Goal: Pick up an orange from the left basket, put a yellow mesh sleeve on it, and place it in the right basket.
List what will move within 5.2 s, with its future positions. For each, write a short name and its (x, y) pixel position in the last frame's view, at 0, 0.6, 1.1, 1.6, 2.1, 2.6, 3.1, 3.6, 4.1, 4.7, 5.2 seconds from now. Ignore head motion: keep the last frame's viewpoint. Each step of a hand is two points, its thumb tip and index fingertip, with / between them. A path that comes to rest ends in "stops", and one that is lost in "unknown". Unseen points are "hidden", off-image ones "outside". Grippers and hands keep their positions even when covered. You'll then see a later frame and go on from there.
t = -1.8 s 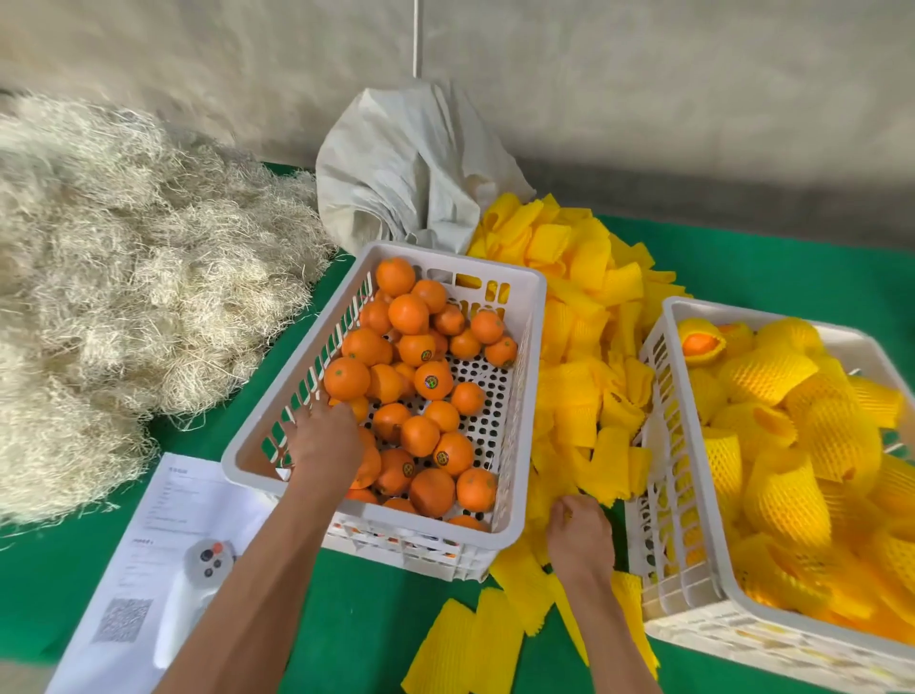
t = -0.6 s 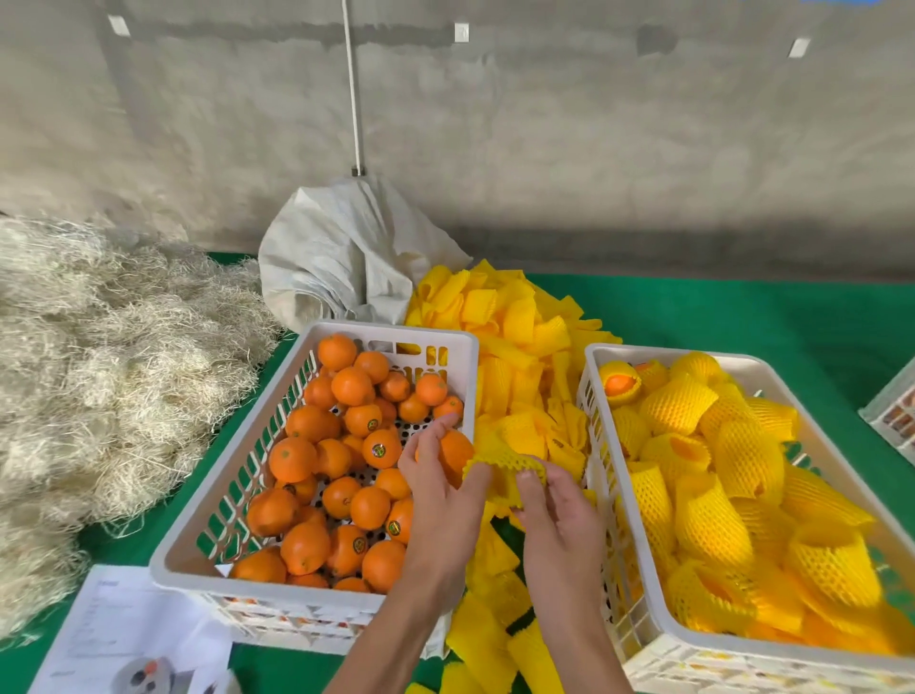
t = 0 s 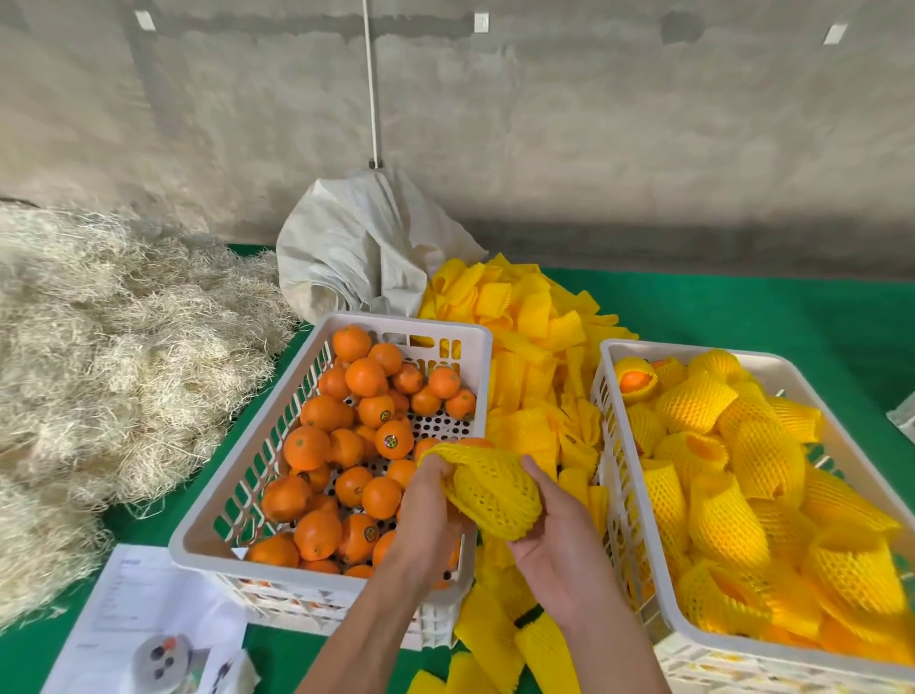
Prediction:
orange: (469, 472) (498, 503) (500, 457) (619, 494) (798, 515) stops
yellow mesh sleeve: (489, 488) (496, 507) (503, 457) (619, 494) (798, 515) stops
orange with sticker: hidden hidden hidden hidden hidden hidden (375, 490) (388, 440) (512, 428) (502, 448) (512, 476)
yellow mesh sleeve: hidden hidden hidden hidden hidden hidden (502, 555) (523, 494) (549, 425) (549, 451) (528, 480)
left hand: (446, 457)/(479, 441) (464, 482)/(507, 481) (466, 449)/(492, 440) (597, 453)/(597, 510) (798, 467)/(793, 441) (542, 428)/(544, 414) (402, 504)/(389, 469) (408, 462)/(396, 432) (518, 409)/(530, 392) (525, 454)/(506, 419) (499, 497)/(504, 486)
right hand: (521, 462)/(504, 457) (541, 460)/(525, 458) (562, 469)/(553, 455) (620, 495)/(666, 457) (815, 515)/(861, 497) (591, 492)/(602, 458) (494, 570)/(517, 536) (511, 505)/(516, 525) (550, 432)/(552, 443) (580, 474)/(573, 478) (574, 475)/(559, 461)

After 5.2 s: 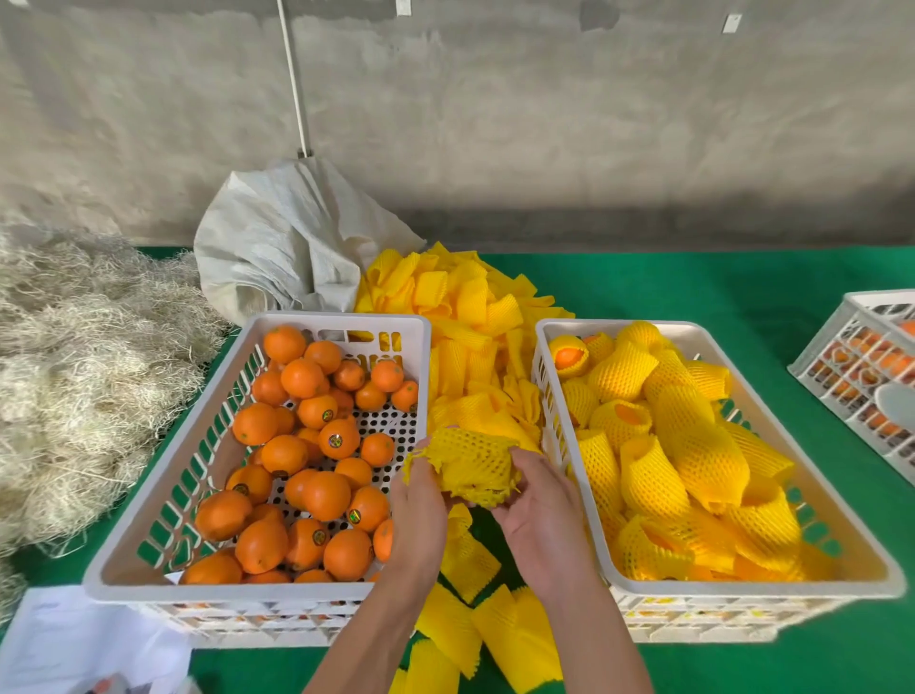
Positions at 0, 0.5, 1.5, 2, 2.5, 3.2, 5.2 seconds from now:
orange with sticker: (455, 461) (475, 477) (477, 470) (489, 500) (487, 491) (665, 410) (665, 410)
yellow mesh sleeve: (469, 464) (475, 477) (477, 467) (487, 496) (484, 487) (665, 410) (665, 410)
orange with sticker: (339, 438) (339, 438) (339, 438) (339, 438) (339, 438) (339, 438) (370, 453)
left hand: (443, 483)/(448, 471) (446, 476)/(474, 479) (450, 462)/(474, 490) (450, 467)/(477, 470) (467, 462)/(498, 465) (610, 405)/(592, 381) (390, 472)/(371, 450)
right hand: (509, 453)/(496, 441) (523, 452)/(512, 447) (497, 446)/(493, 422) (513, 445)/(490, 448) (540, 451)/(529, 466) (629, 446)/(660, 413) (463, 448)/(448, 446)

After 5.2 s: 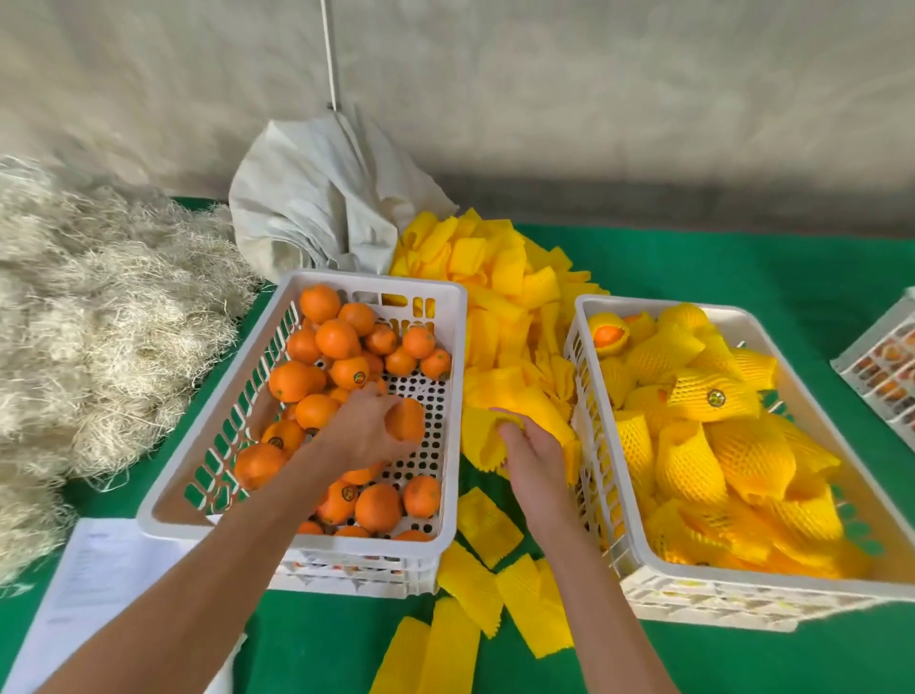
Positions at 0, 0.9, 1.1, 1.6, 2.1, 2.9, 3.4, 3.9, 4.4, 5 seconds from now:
orange with sticker: (403, 419) (450, 395) (431, 377) (485, 446) (506, 468) (622, 420) (700, 477) (777, 533) stops
yellow mesh sleeve: (489, 435) (476, 389) (456, 411) (484, 444) (502, 467) (625, 421) (752, 467) (782, 536) stops
orange: (422, 497) (422, 497) (422, 497) (422, 497) (422, 497) (422, 497) (422, 497) (422, 497) (423, 489) (434, 389)
yellow mesh sleeve: (488, 527) (488, 527) (488, 527) (488, 527) (488, 527) (488, 527) (488, 527) (488, 527) (480, 521) (508, 390)
left hand: (425, 439)/(405, 416) (508, 426)/(454, 345) (449, 389)/(417, 345) (440, 430)/(470, 421) (475, 445)/(502, 434) (600, 404)/(595, 397) (711, 440)/(713, 425) (445, 398)/(450, 403) (424, 507)/(414, 472) (451, 389)/(443, 362)
right hand: (502, 421)/(487, 418) (492, 403)/(473, 350) (465, 408)/(456, 393) (518, 419)/(505, 404) (523, 408)/(491, 408) (661, 402)/(670, 386) (747, 447)/(774, 441) (528, 446)/(529, 430) (468, 516)/(490, 485) (498, 391)/(515, 389)

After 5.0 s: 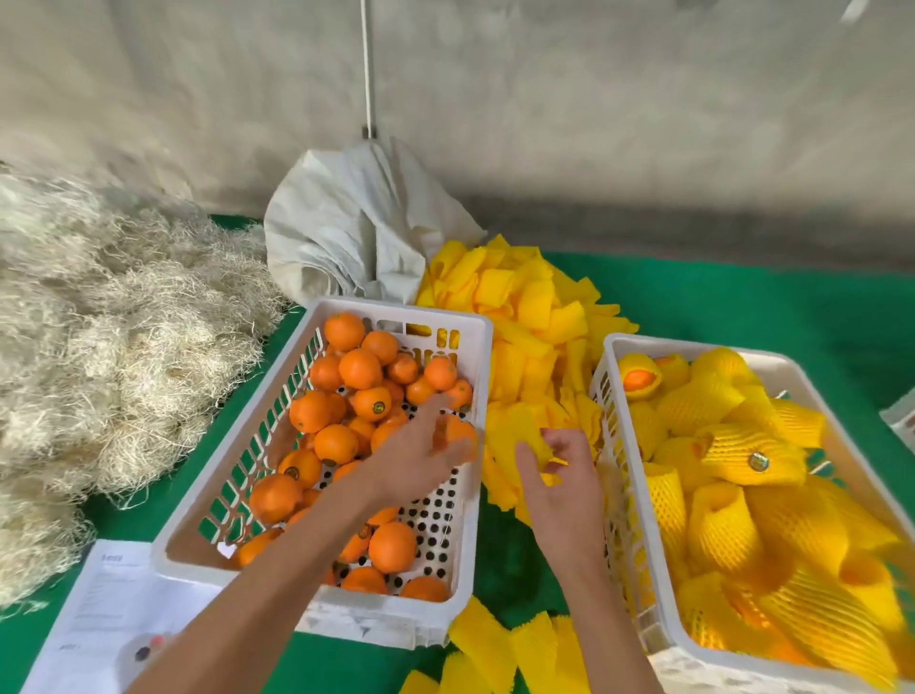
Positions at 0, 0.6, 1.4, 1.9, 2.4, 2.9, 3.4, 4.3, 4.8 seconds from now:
orange: (455, 438) (474, 438) (484, 422) (497, 504) (509, 463) (548, 467) (735, 542) (725, 598) (725, 598)
yellow mesh sleeve: (532, 444) (525, 434) (512, 454) (500, 496) (514, 465) (548, 467) (736, 543) (725, 598) (725, 598)
left hand: (472, 437)/(464, 406) (513, 440)/(504, 410) (484, 454)/(490, 387) (471, 509)/(505, 474) (454, 444)/(503, 445) (535, 449)/(543, 437) (757, 512)/(740, 510) (436, 440)/(433, 410) (445, 450)/(435, 427)
right hand: (521, 441)/(539, 441) (524, 443)/(535, 405) (534, 455)/(527, 431) (547, 443)/(533, 432) (539, 482)/(525, 463) (622, 463)/(611, 449) (800, 537)/(816, 523) (531, 472)/(559, 442) (550, 465)/(559, 462)

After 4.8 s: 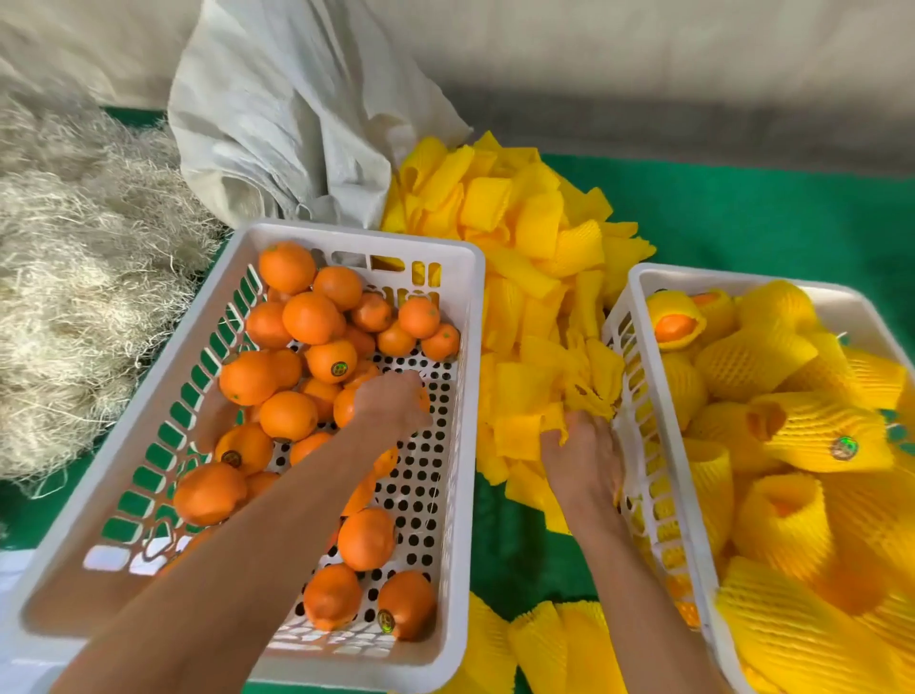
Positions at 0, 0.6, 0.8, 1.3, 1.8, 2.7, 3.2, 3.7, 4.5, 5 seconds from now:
orange with sticker: (412, 399) (443, 402) (436, 422) (423, 439) (465, 467) (506, 482) (598, 455) (784, 517) (757, 511) (757, 511)
yellow mesh sleeve: (560, 426) (484, 372) (492, 405) (512, 431) (485, 479) (501, 480) (594, 449) (778, 513) (757, 511) (757, 511)
left hand: (429, 413)/(415, 383) (436, 344)/(487, 347) (521, 441)/(472, 363) (533, 487)/(423, 376) (424, 481)/(467, 421) (488, 543)/(542, 499) (589, 458)/(622, 481) (824, 529)/(799, 479) (402, 449)/(397, 412) (369, 496)/(372, 428)
right hand: (558, 432)/(568, 425) (486, 431)/(502, 388) (521, 452)/(519, 434) (535, 473)/(538, 404) (523, 512)/(509, 453) (570, 483)/(543, 445) (670, 518)/(679, 442) (881, 573)/outside (514, 453)/(520, 424) (500, 470)/(504, 466)

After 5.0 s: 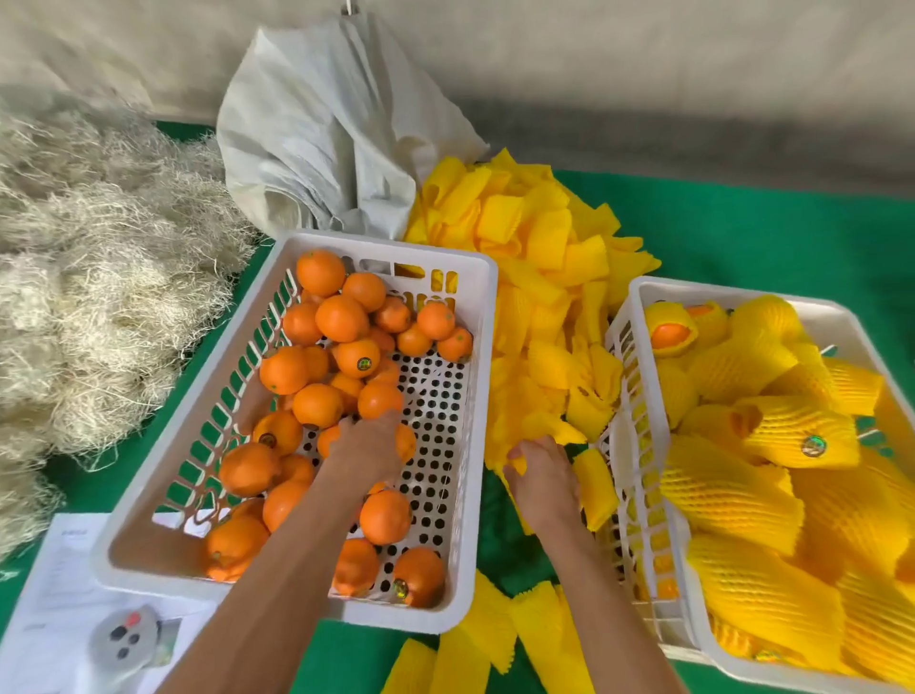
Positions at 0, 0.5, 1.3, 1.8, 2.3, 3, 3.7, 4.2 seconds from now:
orange: (395, 444) (459, 405) (514, 404) (541, 418) (527, 439) (555, 496) (582, 450) (806, 464)
yellow mesh sleeve: (532, 451) (533, 404) (573, 416) (570, 436) (541, 446) (551, 493) (573, 450) (800, 462)
left hand: (387, 478)/(391, 418) (484, 374)/(476, 354) (586, 397)/(552, 354) (569, 456)/(570, 385) (505, 449)/(528, 434) (511, 476)/(549, 452) (549, 426)/(574, 416) (884, 457)/(770, 396)
right hand: (506, 460)/(510, 457) (578, 351)/(583, 363) (574, 427)/(618, 408) (595, 446)/(592, 394) (575, 491)/(566, 442) (593, 477)/(592, 459) (682, 436)/(649, 420) (895, 513)/(891, 515)

